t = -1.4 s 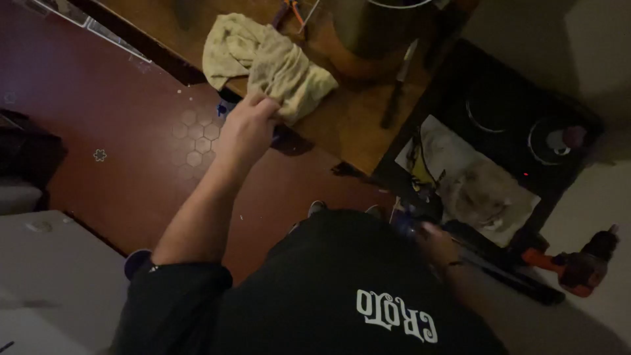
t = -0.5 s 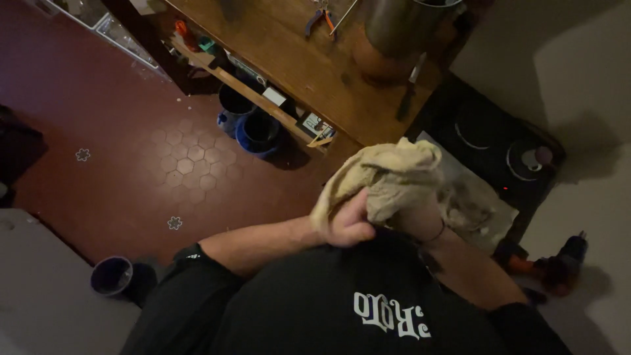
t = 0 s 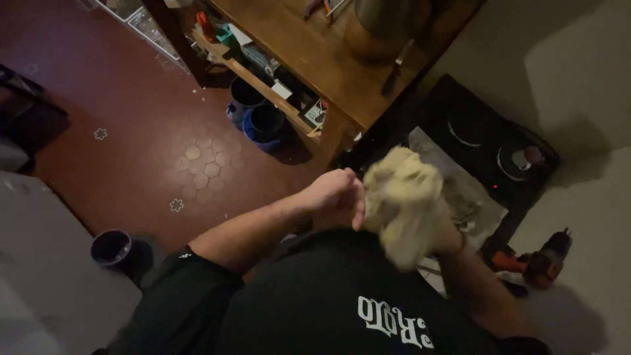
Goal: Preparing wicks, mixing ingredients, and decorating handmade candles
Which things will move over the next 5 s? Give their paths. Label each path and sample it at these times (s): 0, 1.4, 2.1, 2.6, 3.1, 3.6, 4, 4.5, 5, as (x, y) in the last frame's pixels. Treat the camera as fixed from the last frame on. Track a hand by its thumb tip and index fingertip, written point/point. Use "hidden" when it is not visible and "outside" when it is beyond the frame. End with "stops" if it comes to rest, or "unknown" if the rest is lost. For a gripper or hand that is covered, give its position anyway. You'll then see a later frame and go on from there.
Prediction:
pale yellow cloth rag: (404, 202) (219, 172) (200, 131) (210, 108) (233, 67) (242, 68) (273, 61) (271, 80) (271, 80)
left hand: (356, 170)/(363, 212) (170, 130)/(184, 118) (184, 104)/(182, 79) (179, 46)/(171, 44) (210, 44)/(206, 18) outside outside outside outside
right hand: (357, 213)/(350, 165) (243, 163)/(233, 141) (182, 98)/(162, 84) (193, 68)/(180, 64) outside (220, 25)/(229, 31) (270, 40)/(274, 40) (397, 2)/(395, 2) outside

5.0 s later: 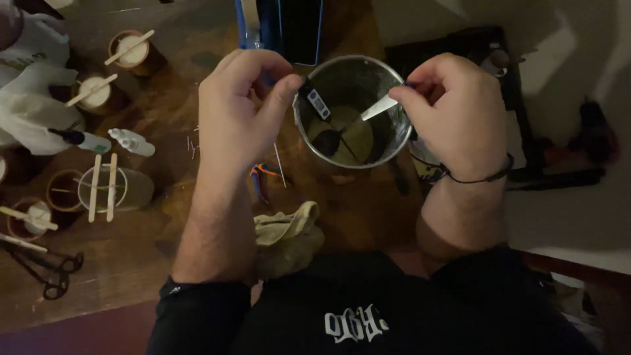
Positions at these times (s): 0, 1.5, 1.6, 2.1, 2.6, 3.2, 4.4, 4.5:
metal stirring spoon: (375, 109) (381, 107) (373, 93) (378, 96) (377, 96) (351, 110) (376, 94) (358, 106)
left hand: (301, 76)/(288, 79) (307, 88)/(308, 75) (307, 87)/(309, 74) (306, 84)/(309, 73) (303, 81)/(309, 72) (300, 76)/(306, 69) (305, 79)/(307, 76) (305, 78)/(307, 76)
right hand: (393, 90)/(412, 84) (395, 77)/(383, 80) (390, 72)/(380, 75) (397, 73)/(383, 78) (396, 71)/(381, 74) (373, 87)/(360, 92) (401, 68)/(385, 69) (383, 81)/(369, 84)

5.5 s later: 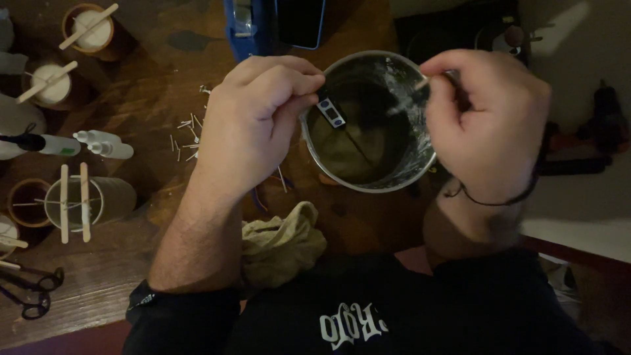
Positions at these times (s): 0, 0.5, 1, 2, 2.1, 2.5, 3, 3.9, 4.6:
metal stirring spoon: (404, 103) (378, 108) (397, 127) (372, 117) (392, 127) (403, 124) (398, 98) (385, 128) (379, 125)
right hand: (437, 79)/(418, 75) (415, 91)/(399, 87) (428, 96)/(408, 86) (411, 97)/(393, 93) (426, 98)/(402, 88) (436, 92)/(413, 80) (441, 81)/(415, 75) (421, 100)/(397, 92) (418, 102)/(393, 100)

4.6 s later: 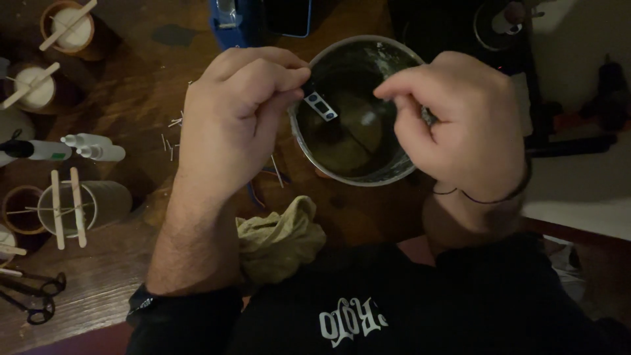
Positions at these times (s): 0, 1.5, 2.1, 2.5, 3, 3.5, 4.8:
metal stirring spoon: (371, 116) (386, 114) (395, 86) (388, 82) (376, 105) (406, 101) (388, 93)
left hand: (297, 82)/(300, 86) (307, 84)/(312, 78) stops
right hand: (410, 90)/(384, 89) (426, 96)/(395, 80) (442, 76)/(410, 56) (436, 81)/(402, 64) (424, 94)/(391, 80) (445, 85)/(411, 73) (439, 86)/(406, 81)

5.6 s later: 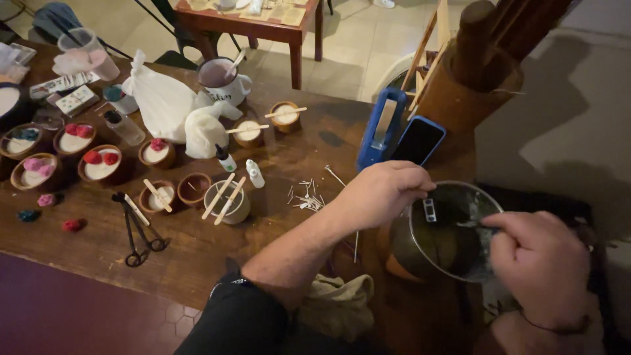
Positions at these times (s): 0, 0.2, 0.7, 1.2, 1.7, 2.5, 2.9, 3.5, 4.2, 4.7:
metal stirring spoon: (469, 224) (476, 245) (481, 235) (464, 227) (462, 239) (470, 240) (483, 243) (463, 227) (471, 223) (467, 234)
left hand: (427, 191)/(429, 189) (427, 190)/(428, 190) (427, 191)/(429, 190) (427, 191)/(427, 191) (426, 191)/(428, 191) (426, 191)/(428, 191) (426, 190)/(426, 191) (425, 191)/(429, 190) (422, 193)/(428, 192) (408, 194)/(441, 190)
right hand: (513, 236)/(486, 224) (516, 239)/(490, 235) (522, 237)/(495, 227) (508, 238)/(481, 227) (503, 239)/(479, 238) (509, 239)/(487, 237) (525, 240)/(498, 234) (505, 234)/(482, 229) (514, 235)/(488, 231) (513, 247)/(483, 234)

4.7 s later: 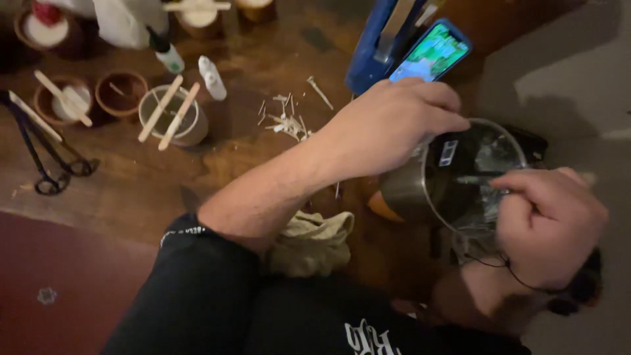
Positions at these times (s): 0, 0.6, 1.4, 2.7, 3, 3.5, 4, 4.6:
pale yellow cloth rag: (311, 243) (311, 243) (311, 243) (311, 243) (311, 243) (301, 241) (298, 240) (279, 245)
digital probe thermometer: (448, 153) (444, 153) (444, 155) (457, 144) stops
metal stirring spoon: (475, 179) (491, 183) (505, 184) (470, 205) (470, 205) (470, 205) hidden hidden
left hand: (425, 129)/(466, 127) (430, 126)/(460, 135) (433, 127)/(463, 136) (435, 120)/(487, 112) (411, 129)/(481, 128) (274, 260)/(279, 243) (287, 255)/(274, 246) (269, 273)/(278, 249)
right hand: (526, 200)/(496, 182) (528, 205)/(512, 186) (535, 190)/(533, 194) (536, 265)/(561, 242) (476, 311)/(482, 293) (437, 303)/(433, 292) (362, 306)/(354, 301) (294, 268)/(293, 256)

